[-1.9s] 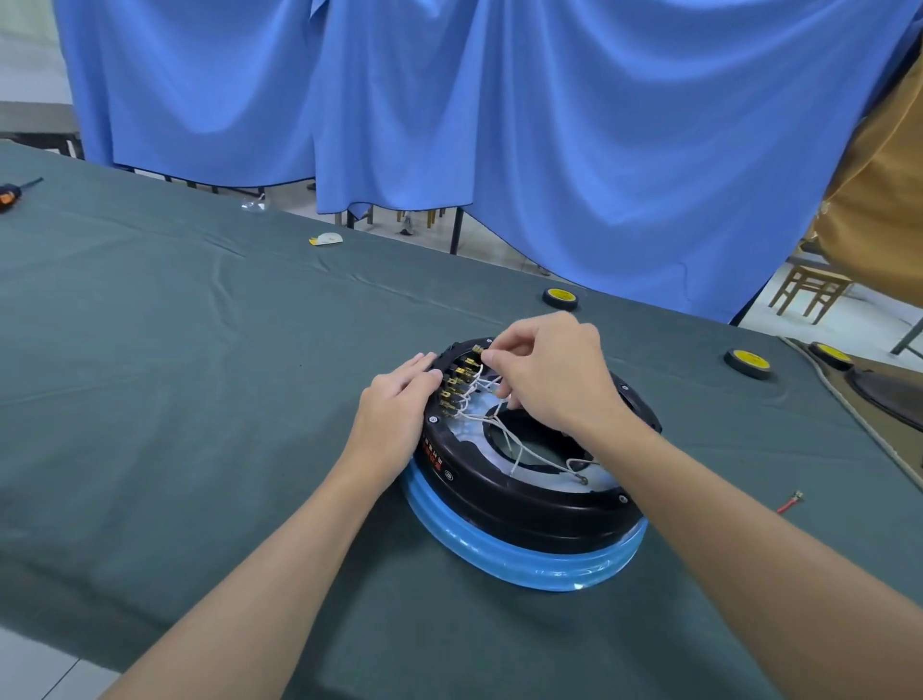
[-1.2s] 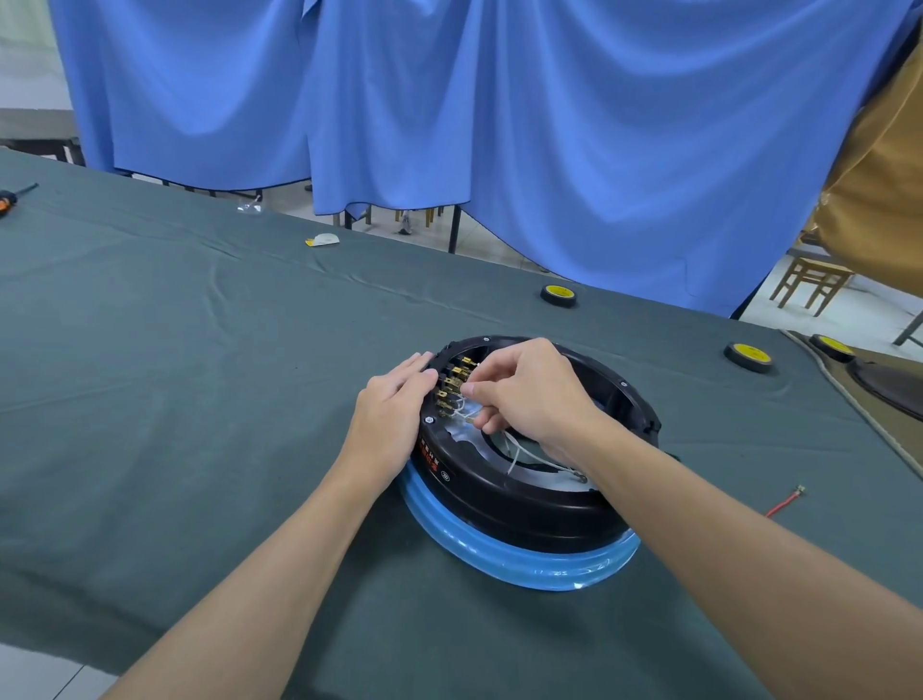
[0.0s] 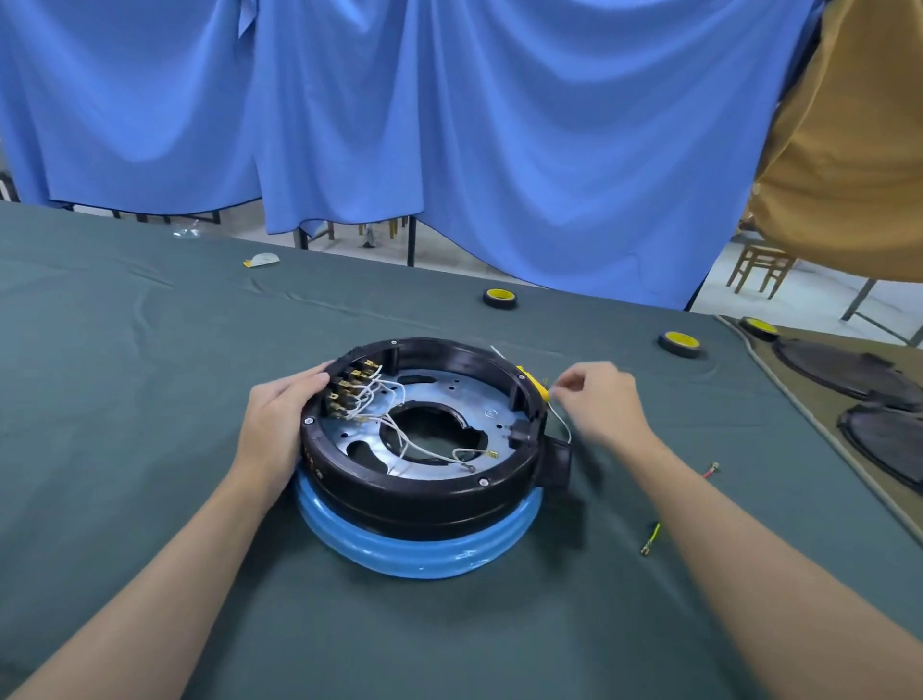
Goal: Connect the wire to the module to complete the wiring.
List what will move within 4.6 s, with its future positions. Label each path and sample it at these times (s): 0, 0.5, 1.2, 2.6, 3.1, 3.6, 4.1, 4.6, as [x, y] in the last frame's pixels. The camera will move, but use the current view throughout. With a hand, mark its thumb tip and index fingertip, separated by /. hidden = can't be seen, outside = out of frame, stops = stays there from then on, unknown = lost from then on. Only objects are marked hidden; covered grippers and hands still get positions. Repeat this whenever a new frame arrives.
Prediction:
short white wire: [561, 420] [579, 378] [405, 353] [359, 408] hidden hidden hidden hidden
right hand: [554, 391]/[552, 399] [588, 391]/[598, 397] [428, 360]/[387, 326] [347, 376]/[354, 393] [349, 392]/[354, 404] stops

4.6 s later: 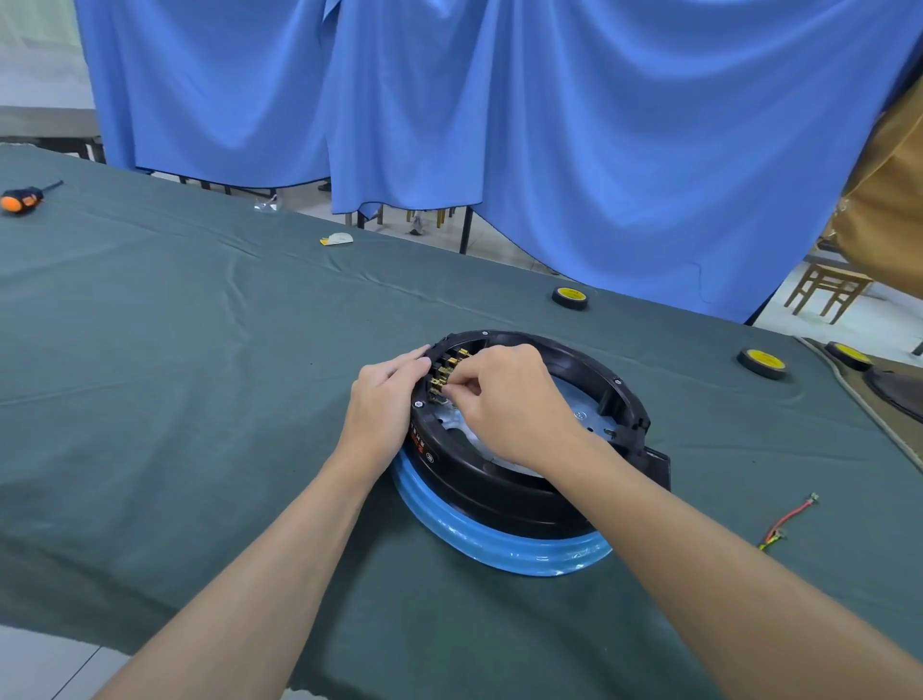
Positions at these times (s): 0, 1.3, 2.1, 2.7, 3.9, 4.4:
round black and blue appliance body: [518, 452] [518, 452] [518, 452] [519, 451] [529, 473] [533, 474]
short white wire: hidden hidden [496, 425] [511, 436] [562, 442] hidden
left hand: [426, 362]/[452, 350] [427, 363]/[450, 350] [432, 363]/[432, 347] [420, 351]/[422, 384] [557, 419]/[536, 403] [578, 413]/[582, 396]
right hand: [449, 379]/[451, 396] [442, 377]/[454, 401] [503, 342]/[496, 364] [557, 449]/[562, 450] [592, 415]/[585, 413] [624, 393]/[635, 375]

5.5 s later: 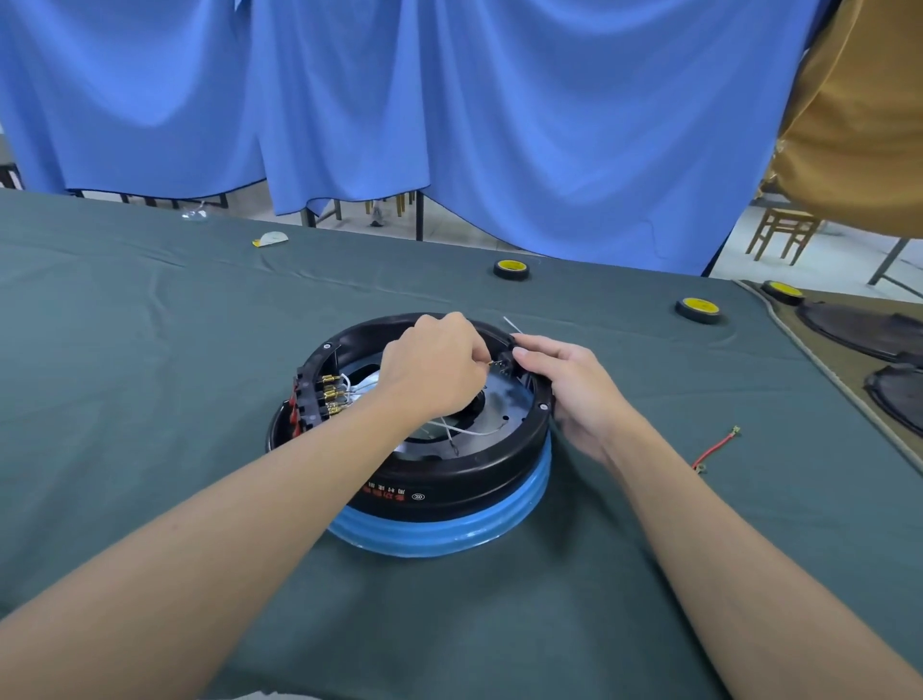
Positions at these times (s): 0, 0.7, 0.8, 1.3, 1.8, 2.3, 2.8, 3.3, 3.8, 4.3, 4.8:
yellow-green wire: [699, 468] [699, 468] [699, 468] [699, 468] [699, 468] [699, 468] [699, 468] [665, 423] [632, 379] [517, 274] [507, 372]
left hand: [476, 357]/[490, 357] [480, 357]/[491, 364] [478, 361]/[490, 372] [477, 358]/[492, 369] [478, 359]/[488, 366] [504, 318]/[509, 328] [618, 425]/[594, 425] [609, 390]/[614, 388] [573, 310]/[589, 324] [481, 278]/[488, 289] [489, 360]/[489, 379]
right hand: [508, 355]/[494, 349] [510, 355]/[494, 346] [508, 355]/[495, 346] [507, 355]/[494, 341] [512, 353]/[501, 339] [564, 374]/[550, 367] [673, 482]/[641, 490] [637, 456]/[642, 466] [568, 332]/[567, 325] [553, 333]/[533, 314] [561, 376]/[535, 364]

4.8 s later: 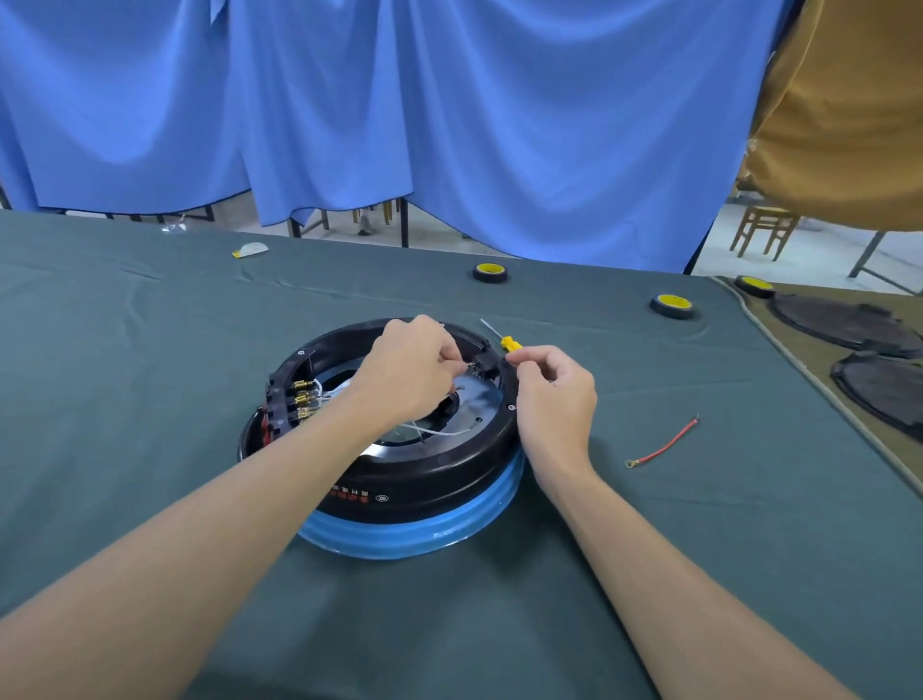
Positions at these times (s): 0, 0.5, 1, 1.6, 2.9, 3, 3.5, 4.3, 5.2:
yellow-green wire: [464, 368] [473, 367] [475, 368] hidden hidden [473, 363] [473, 362] [442, 368] [442, 368]
left hand: [460, 360]/[460, 378] [463, 353]/[465, 366] [464, 353]/[464, 363] [464, 355]/[463, 365] [466, 359]/[463, 367] [461, 362]/[463, 367] [462, 353]/[457, 366] [556, 389]/[514, 404] [520, 336]/[523, 353]
right hand: [531, 373]/[504, 362] [531, 373]/[502, 360] [530, 374]/[502, 362] [528, 374]/[501, 364] [523, 375]/[501, 370] [523, 373]/[502, 368] [523, 375]/[501, 372] [626, 427]/[600, 426] [524, 364]/[515, 360]

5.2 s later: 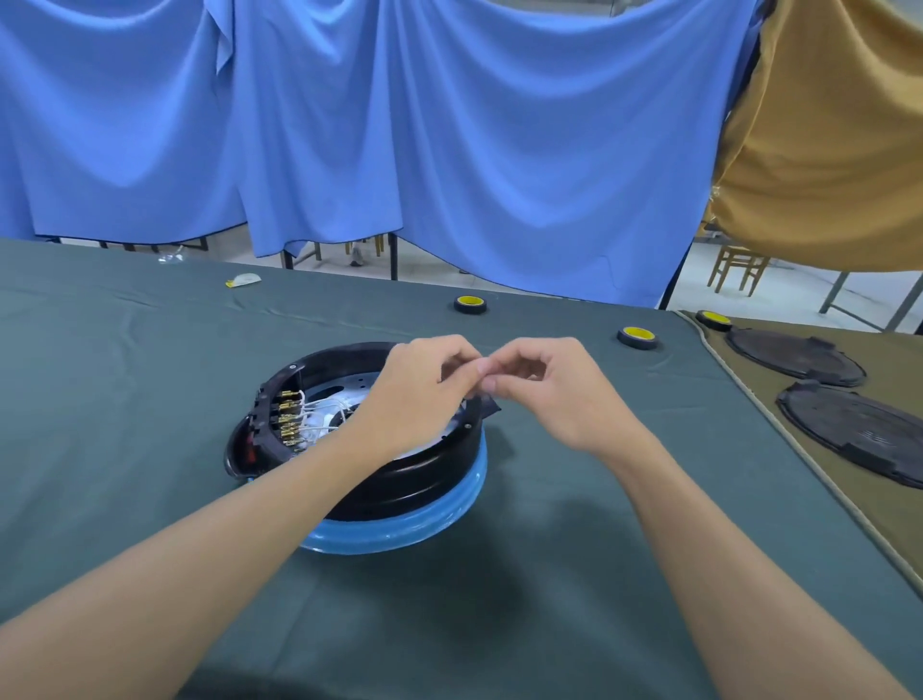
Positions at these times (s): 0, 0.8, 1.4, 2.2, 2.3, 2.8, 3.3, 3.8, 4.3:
red wire: hidden [419, 367] [429, 382] [436, 385] [437, 385] [441, 387] hidden hidden hidden
left hand: [482, 361]/[485, 376] [395, 340]/[400, 328] [419, 375]/[426, 384] [446, 358]/[452, 369] [440, 380]/[446, 389] [439, 388]/[441, 391] stops
right hand: [485, 386]/[477, 381] [464, 375]/[465, 359] [490, 360]/[479, 353] [496, 390]/[474, 378] [495, 392]/[473, 379] [494, 395]/[476, 378] [486, 385]/[469, 376] [468, 385]/[458, 371] [469, 386]/[457, 372]

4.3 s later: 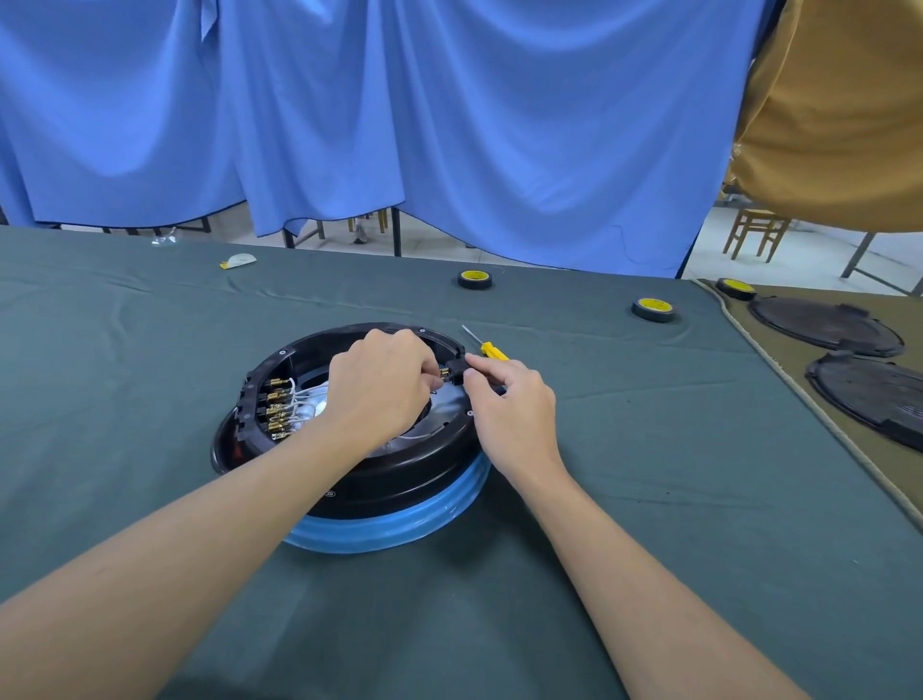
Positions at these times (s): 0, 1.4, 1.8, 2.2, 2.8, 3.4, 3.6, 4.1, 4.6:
round black and blue appliance body: [362, 434] [362, 437] [363, 438] [375, 432] [386, 389] [367, 360] [372, 354] stops
yellow screwdriver: [492, 351] [492, 351] [492, 351] [492, 351] [492, 351] [492, 351] [497, 358] [533, 366] [534, 388]
left hand: [439, 368]/[438, 372] [438, 380]/[429, 370] [429, 373]/[428, 375] [460, 358]/[453, 364] [339, 362]/[306, 350] [426, 388]/[416, 349] [424, 386]/[421, 346] [433, 380]/[428, 341] [416, 401]/[413, 346]
right hand: [473, 369]/[460, 354] [476, 372]/[463, 352] [477, 373]/[464, 351] [490, 370]/[478, 356] [469, 351]/[472, 343] [518, 361]/[513, 337] [504, 368]/[502, 367] [547, 380]/[553, 386] [538, 394]/[548, 392]

